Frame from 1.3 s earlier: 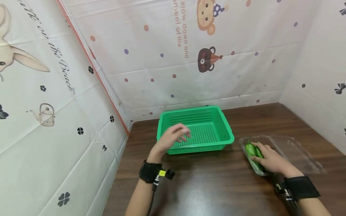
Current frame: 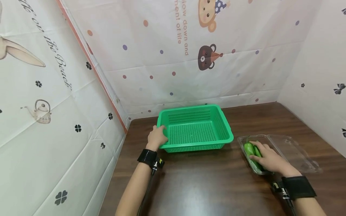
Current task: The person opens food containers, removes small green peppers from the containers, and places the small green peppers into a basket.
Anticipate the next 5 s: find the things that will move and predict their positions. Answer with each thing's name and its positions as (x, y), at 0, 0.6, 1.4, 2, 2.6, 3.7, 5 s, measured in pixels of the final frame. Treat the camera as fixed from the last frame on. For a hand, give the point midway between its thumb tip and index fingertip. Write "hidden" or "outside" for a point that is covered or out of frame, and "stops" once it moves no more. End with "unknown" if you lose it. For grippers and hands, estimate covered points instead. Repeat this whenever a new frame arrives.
slender green pepper: (258, 152) (258, 152) (258, 152) (258, 152) (258, 152) (255, 148) (257, 144)
left hand: (166, 133) (167, 135) (182, 139) (181, 147) stops
right hand: (252, 151) (252, 151) (252, 151) (252, 150) (253, 148) (255, 147) (255, 144)

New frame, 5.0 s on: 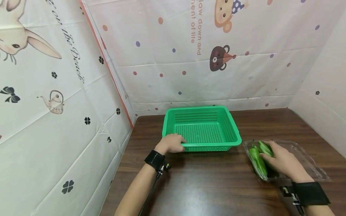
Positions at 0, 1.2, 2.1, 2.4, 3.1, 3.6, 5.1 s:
slender green pepper: (267, 150) (255, 135) (234, 130) (231, 131) (226, 128) (221, 124) (207, 118)
right hand: (265, 149) (254, 135) (235, 131) (231, 131) (226, 129) (221, 124) (205, 119)

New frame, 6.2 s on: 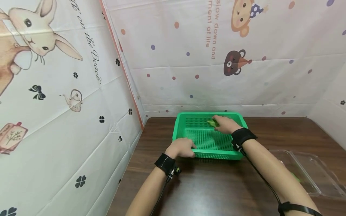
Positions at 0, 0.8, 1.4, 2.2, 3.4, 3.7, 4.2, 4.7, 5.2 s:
slender green pepper: (214, 124) (215, 131) (214, 134) (213, 133) (214, 132) (213, 129) (219, 130) stops
right hand: (214, 124) (216, 133) (217, 133) (217, 133) (216, 133) (215, 129) (221, 120) (243, 133) (249, 142)

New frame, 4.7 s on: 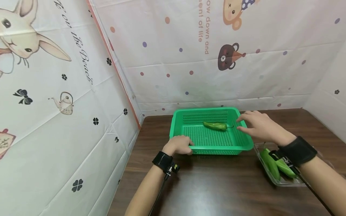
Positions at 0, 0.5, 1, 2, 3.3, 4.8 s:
right hand: (239, 127) (246, 137) (257, 146) (269, 160) stops

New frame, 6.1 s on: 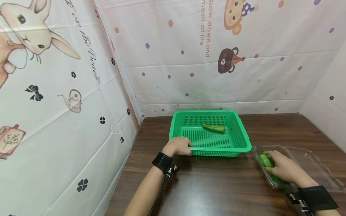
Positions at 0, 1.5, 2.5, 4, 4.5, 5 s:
thick green pepper: (268, 165) (272, 155) (252, 130) (234, 127) (224, 125) (222, 125)
right hand: (267, 162) (271, 151) (254, 132) (237, 128) (227, 126) (225, 127)

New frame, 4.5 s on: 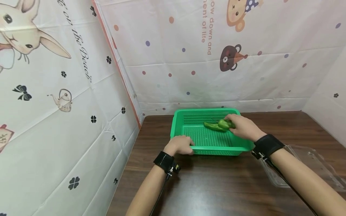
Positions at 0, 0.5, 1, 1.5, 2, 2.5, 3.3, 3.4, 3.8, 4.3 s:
thick green pepper: (226, 124) (224, 124) (223, 121) (220, 123) (217, 124) (216, 128) (215, 133) stops
right hand: (229, 125) (227, 126) (226, 123) (223, 124) (220, 124) (218, 130) stops

